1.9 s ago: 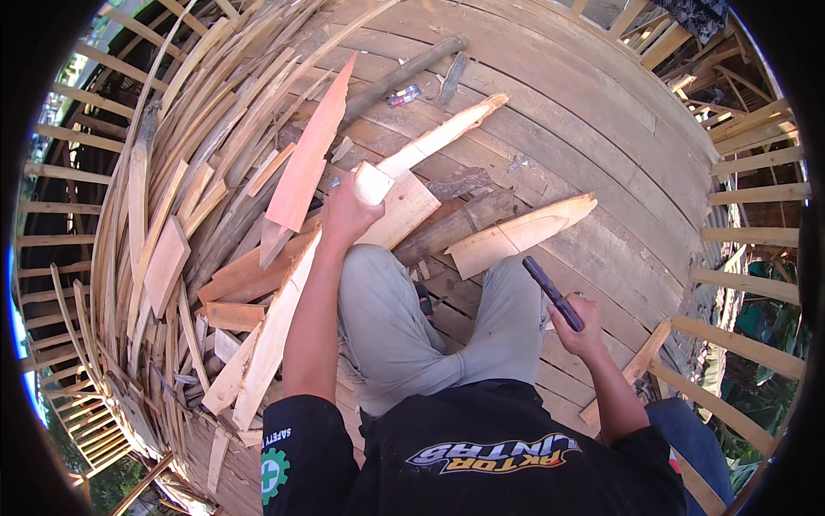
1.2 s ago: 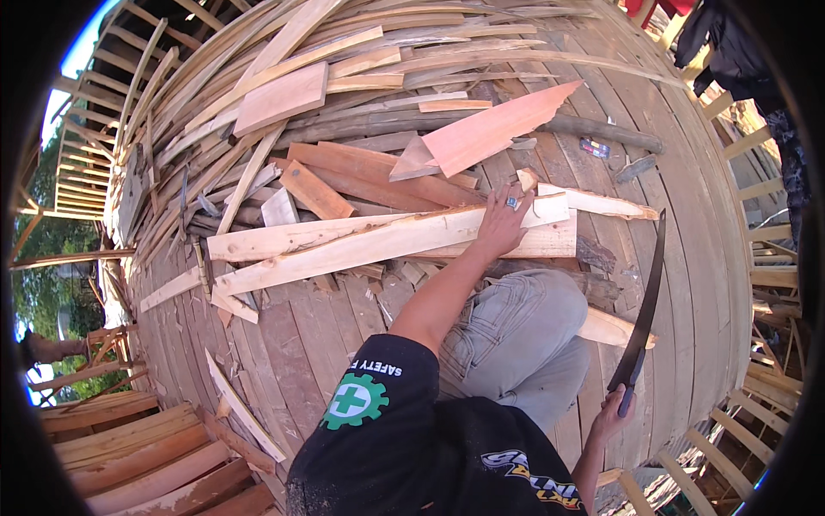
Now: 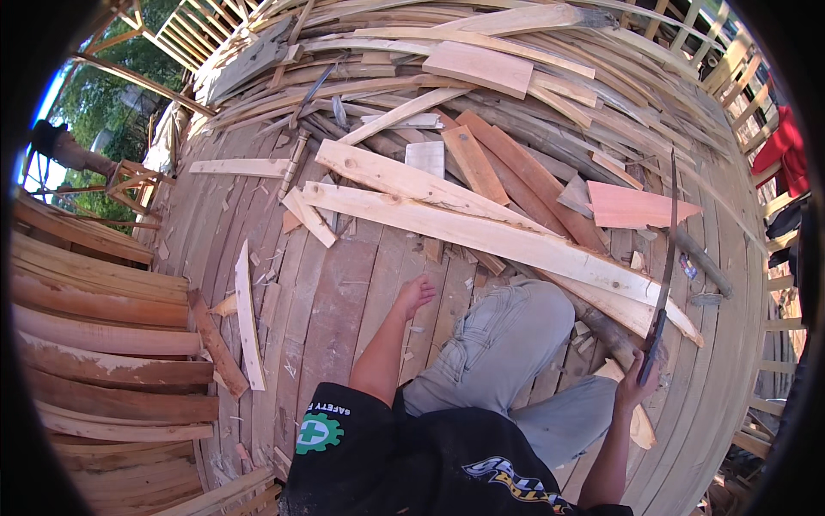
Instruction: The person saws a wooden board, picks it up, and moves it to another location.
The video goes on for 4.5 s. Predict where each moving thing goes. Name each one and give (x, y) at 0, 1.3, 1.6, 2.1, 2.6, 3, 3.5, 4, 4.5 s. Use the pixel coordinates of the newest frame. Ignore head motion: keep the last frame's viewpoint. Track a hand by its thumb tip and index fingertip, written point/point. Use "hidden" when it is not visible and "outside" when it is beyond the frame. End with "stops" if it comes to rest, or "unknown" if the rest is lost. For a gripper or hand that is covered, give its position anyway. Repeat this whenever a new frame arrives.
hand saw with dark handle: (665, 284) (710, 353) (703, 357) (698, 369) (694, 376) (694, 371) (681, 330) (678, 373) (636, 379)
pale tapered board with bark edge and knot: (483, 235) (481, 235) (428, 187) (221, 55) (562, 36) (536, 223) (508, 246) (547, 255) (544, 254)
left hand: (424, 275)/(426, 282) (378, 216)/(393, 207) (308, 150)/(324, 139) (131, 9)/outside (470, 41)/(460, 66) (516, 196)/(500, 199) (489, 216)/(476, 213) (583, 291)/(599, 247) (613, 323)/(635, 290)
right hand: (640, 353)/(640, 356) (669, 406)/(657, 408) (662, 404)/(651, 406) (656, 405)/(645, 407) (651, 415)/(642, 416) (661, 409)/(649, 410) (656, 369)/(644, 371) (627, 435)/(615, 441) (580, 459)/(572, 465)

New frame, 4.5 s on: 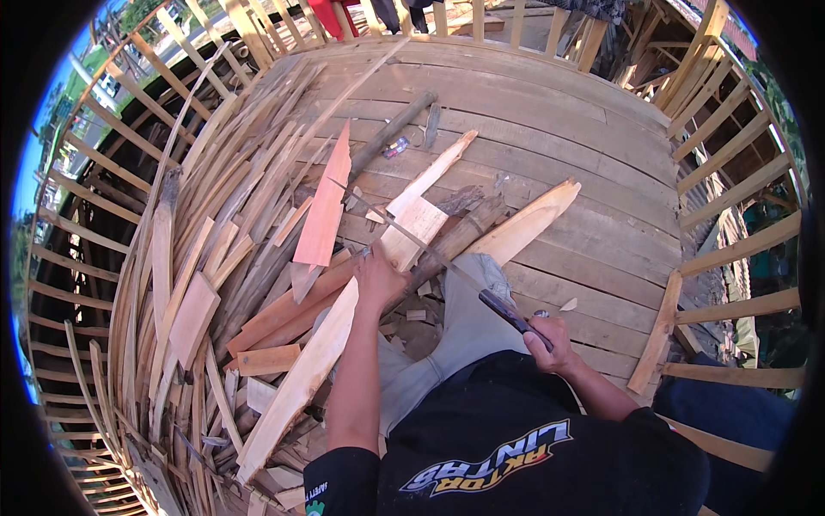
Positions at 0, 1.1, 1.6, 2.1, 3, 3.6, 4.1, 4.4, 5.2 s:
hand saw with dark handle: (451, 268) (460, 280) (449, 272) (419, 245) (453, 207) (425, 198) (415, 184) (401, 155) (452, 157)
pale tapered board with bark edge and knot: (338, 329) (336, 329) (330, 331) (331, 328) (333, 339) (317, 364) (308, 364) (301, 351) (331, 346)
pale tapered wooden board: (232, 393) (232, 393) (232, 393) (232, 393) (232, 393) (232, 393) (232, 393) (232, 393) (254, 394)
left hand: (406, 273)/(379, 245) (398, 274)/(375, 242) (398, 274)/(374, 242) (403, 273)/(375, 239) (415, 294)/(391, 252) (290, 381)/(273, 395) (286, 397)/(287, 391) (295, 382)/(295, 377) (328, 369)/(326, 366)
right hand: (527, 336)/(535, 341) (535, 350)/(545, 354) (518, 335)/(529, 341) (486, 308)/(498, 315) (516, 274)/(525, 286) (453, 250)/(461, 253) (442, 221)/(450, 222) (420, 190)/(425, 189) (461, 189)/(468, 190)

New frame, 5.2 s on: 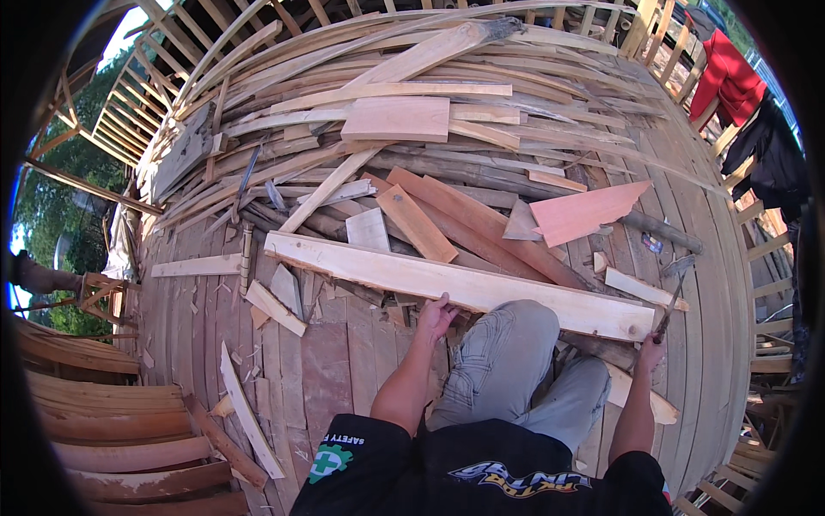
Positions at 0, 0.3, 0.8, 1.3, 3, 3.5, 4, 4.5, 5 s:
hand saw with dark handle: (670, 307) (659, 329) (655, 328) (666, 424) (676, 453) (666, 435) (607, 384) (360, 364) (364, 336)
pale tapered wooden board: (458, 297) (473, 274) (497, 279) (491, 279) hidden hidden hidden hidden hidden
left hand: (441, 294)/(440, 287) (444, 294)/(445, 291) (445, 312)/(453, 270) (456, 306)/(459, 274) unknown
right hand: (649, 329)/(649, 334) (644, 331)/(647, 335) (631, 359)/(632, 361) (635, 441)/(637, 440) (658, 488)/(662, 486) (665, 461)/(670, 457) (626, 408)/(625, 411) (429, 383)/(438, 374) (399, 334)/(401, 325)

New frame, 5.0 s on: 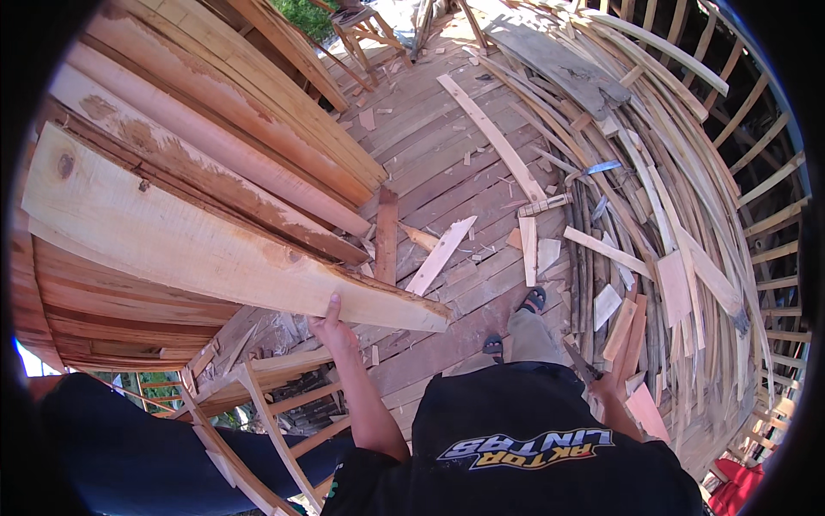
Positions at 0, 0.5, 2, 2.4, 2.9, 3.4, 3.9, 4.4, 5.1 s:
hand saw with dark handle: (580, 365) (606, 314) (513, 107) (504, 85) (462, 65) (445, 28) (449, 28) (423, 35) (431, 30)
pale tapered board with bark edge and knot: (232, 258) (258, 165) (271, 61) (270, 62) (268, 55) (282, 49) (283, 68) (290, 72) (296, 68)
pale tapered wooden board: (219, 284) (244, 168) (266, 45) (269, 46) (267, 40) (278, 35) (283, 48) (284, 53) (289, 56)
left hand: (335, 296)/(319, 288) (361, 200)/(342, 194) (329, 71)/(322, 73) (326, 62)/(319, 65) (313, 45)/(307, 50) (318, 38)/(314, 43) (325, 49)/(321, 53) (326, 52)/(322, 56) (323, 56)/(316, 66)
right hand: (590, 383)/(592, 379) (607, 326)/(606, 323) (525, 113)/(528, 118) (514, 91)/(517, 94) (477, 62)/(480, 64) (456, 22)/(461, 23) (458, 19)/(462, 19) (434, 25)/(439, 26) (431, 28)/(438, 30)

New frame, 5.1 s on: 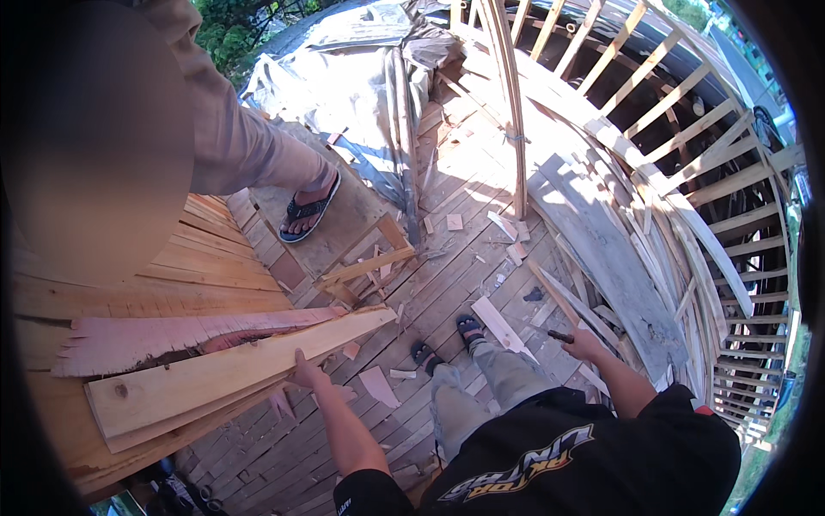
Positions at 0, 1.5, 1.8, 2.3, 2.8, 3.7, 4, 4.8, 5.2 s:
hand saw with dark handle: (554, 335) (546, 430) (561, 440) (555, 429) (550, 425) (549, 436) (551, 434) (546, 442) (557, 448)
pale tapered board with bark edge and knot: (245, 370) (329, 304) stops
pair of pale knotted planks: (503, 330) (503, 330) (503, 330) (518, 384) (510, 380) (508, 375) (502, 376) (518, 389) (522, 407)
left hand: (298, 351)/(289, 366) (431, 350)/(426, 347) (485, 372)/(480, 368) (522, 365)/(536, 351) (510, 365)/(530, 355) (515, 369)/(532, 357) (509, 368)/(527, 355) (547, 396)/(554, 379) (556, 419)/(565, 395)
right hand: (563, 347)/(570, 345) (540, 443)/(542, 443) (555, 445)/(550, 450) (545, 431)/(538, 433) (540, 434)/(535, 436) (540, 444)/(535, 444) (547, 448)/(542, 449) (538, 445)/(532, 443) (557, 452)/(551, 448)

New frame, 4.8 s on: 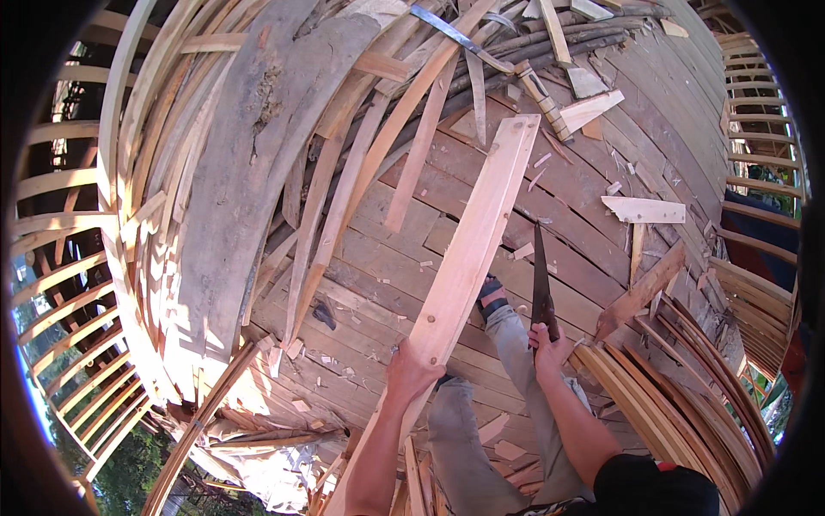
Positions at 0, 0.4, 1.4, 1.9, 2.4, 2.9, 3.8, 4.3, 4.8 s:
hand saw with dark handle: (541, 286) (554, 287) outside hidden outside (312, 500) (327, 472) (349, 480) (361, 455)
pair of pale knotted planks: (462, 277) (496, 308) outside hidden outside outside outside outside outside
left hand: (438, 369)/(411, 342) (459, 446)/(418, 412) (416, 444)/(335, 447) unknown
right hand: (543, 323)/(540, 324) (562, 295)/(553, 299) unknown

